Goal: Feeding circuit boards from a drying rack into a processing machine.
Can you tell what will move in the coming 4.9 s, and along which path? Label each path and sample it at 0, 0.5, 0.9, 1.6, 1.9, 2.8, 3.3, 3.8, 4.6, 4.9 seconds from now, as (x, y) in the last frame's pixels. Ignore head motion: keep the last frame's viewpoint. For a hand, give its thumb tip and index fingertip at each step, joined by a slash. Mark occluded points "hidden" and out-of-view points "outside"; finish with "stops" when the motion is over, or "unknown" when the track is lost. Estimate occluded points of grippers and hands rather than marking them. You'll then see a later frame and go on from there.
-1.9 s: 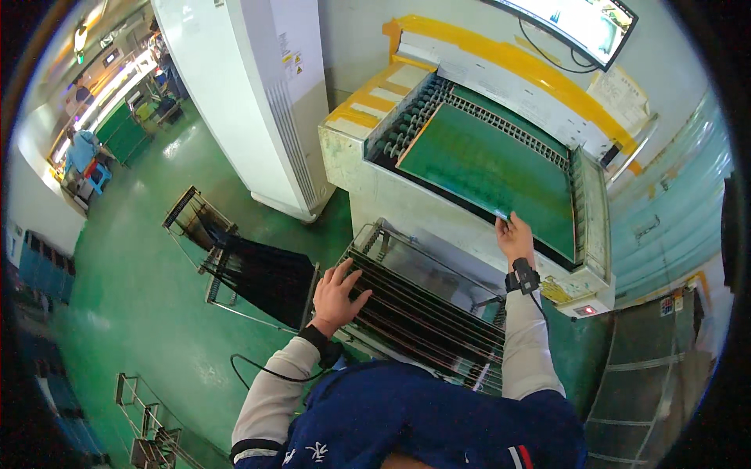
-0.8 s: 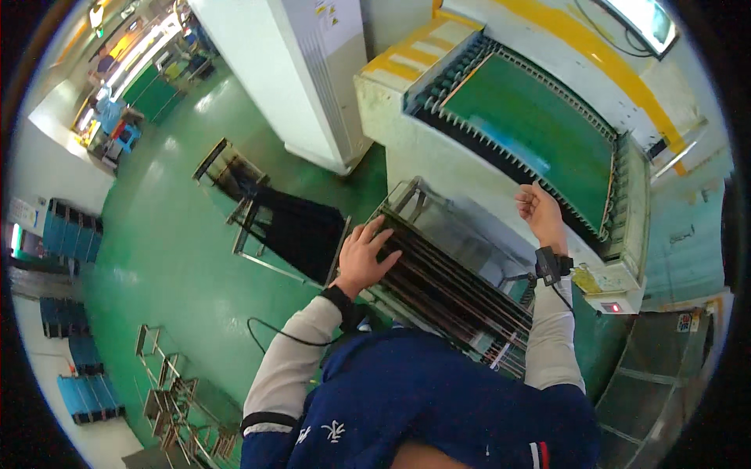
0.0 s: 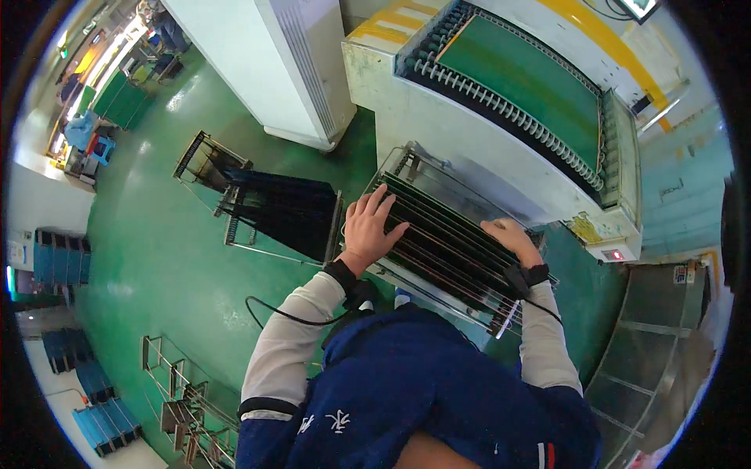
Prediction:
left hand: (405, 226)/(392, 196) (447, 239)/(445, 201) (449, 249)/(452, 210) (444, 245)/(449, 210) (445, 248)/(447, 212) (449, 236)/(446, 206) (446, 239)/(444, 210) (446, 240)/(444, 211) (452, 243)/(449, 212) (455, 231)/(451, 203)
right hand: (482, 224)/(490, 233) (486, 218)/(498, 229) (473, 224)/(487, 229) (528, 251)/(528, 256) (485, 234)/(492, 240) (460, 213)/(474, 216) (458, 219)/(476, 221) (458, 222)/(476, 223) (470, 219)/(484, 217) (469, 208)/(484, 208)

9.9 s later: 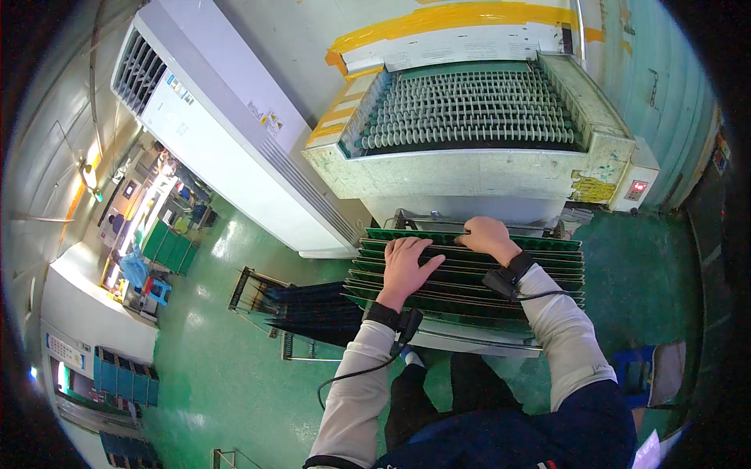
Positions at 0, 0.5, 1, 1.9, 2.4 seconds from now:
green circuit board: (472, 239) (472, 239) (472, 239) (474, 236) (470, 212)
right hand: (455, 243)/(470, 238) (455, 243)/(469, 238) (454, 242)/(468, 237) (462, 240)/(470, 236) (475, 206)/(483, 199)

